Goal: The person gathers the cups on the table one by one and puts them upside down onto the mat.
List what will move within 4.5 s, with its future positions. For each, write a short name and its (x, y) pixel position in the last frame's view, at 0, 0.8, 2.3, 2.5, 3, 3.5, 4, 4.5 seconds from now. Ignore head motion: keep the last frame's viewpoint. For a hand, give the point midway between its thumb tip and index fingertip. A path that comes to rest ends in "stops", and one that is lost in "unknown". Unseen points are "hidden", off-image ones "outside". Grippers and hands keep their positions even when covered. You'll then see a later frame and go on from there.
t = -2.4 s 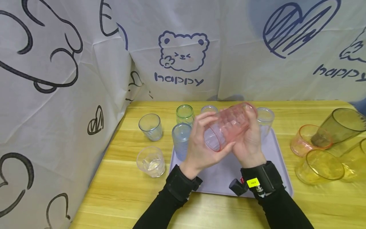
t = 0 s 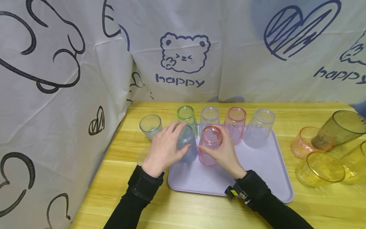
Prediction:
left hand: (187, 133) (186, 133) (187, 132) (188, 131) (192, 129) (207, 130) (226, 133) (241, 132)
right hand: (202, 136) (208, 141) (206, 140) (207, 139) (214, 135) (228, 133) (240, 136) (257, 135)

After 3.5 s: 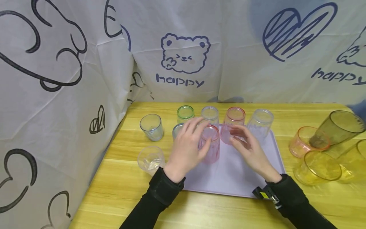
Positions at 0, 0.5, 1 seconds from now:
left hand: (207, 129) (225, 132) (240, 131)
right hand: (228, 132) (239, 135) (256, 134)

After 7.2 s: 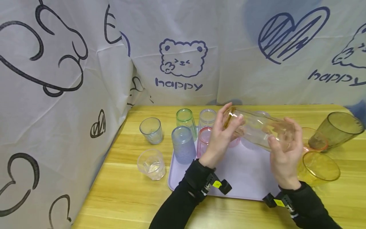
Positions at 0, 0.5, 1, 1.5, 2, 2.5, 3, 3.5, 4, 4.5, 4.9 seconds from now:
tall pale amber glass: (259, 129) (255, 130) (249, 133) (249, 134) (245, 135) (240, 143) (234, 147) stops
left hand: (232, 110) (235, 113) (246, 118) (253, 123) (245, 123) (214, 130) (207, 136) (205, 137) stops
right hand: (270, 126) (263, 130) (250, 136) (239, 135) (237, 136) (232, 140) (226, 144) (228, 146) (231, 149) stops

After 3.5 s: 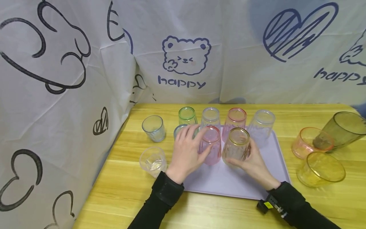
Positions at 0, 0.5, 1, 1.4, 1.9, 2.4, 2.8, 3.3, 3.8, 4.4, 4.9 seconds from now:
left hand: (207, 136) (205, 137) (207, 137) (207, 138) (206, 135) (215, 130) (236, 128) (265, 129) (289, 129) (296, 130) (297, 132)
right hand: (231, 145) (234, 148) (235, 149) (235, 148) (239, 148) (254, 147) (284, 149) (329, 133) (357, 125) (356, 127) (348, 125)

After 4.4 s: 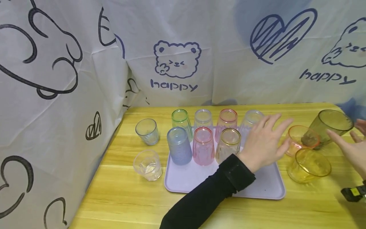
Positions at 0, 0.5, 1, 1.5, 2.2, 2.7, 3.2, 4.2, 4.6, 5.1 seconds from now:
tall smoky gray glass: (325, 129) (325, 129) (326, 129) (326, 129) (339, 117) (336, 106) (302, 109) (252, 117) stops
left hand: (283, 128) (284, 130) (283, 133) (281, 134) (278, 133) (276, 129) (255, 122) (233, 120) (238, 125) (238, 126)
right hand: (339, 124) (332, 122) (323, 122) (318, 123) (333, 111) (329, 104) (298, 107) (262, 109) (264, 110) (265, 110)

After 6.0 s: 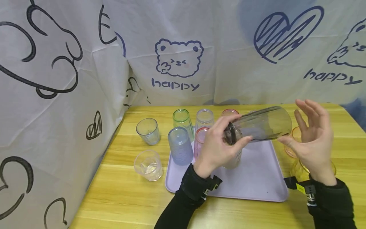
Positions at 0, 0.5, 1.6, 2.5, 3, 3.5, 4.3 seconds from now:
tall smoky gray glass: (257, 126) (259, 129) (256, 133) (280, 134) (268, 146) (259, 150) (257, 149)
left hand: (241, 127) (245, 129) (247, 128) (225, 129) (221, 135) (222, 139) (223, 142)
right hand: (284, 119) (262, 129) (254, 129) (262, 132) (253, 142) (248, 145) (246, 145)

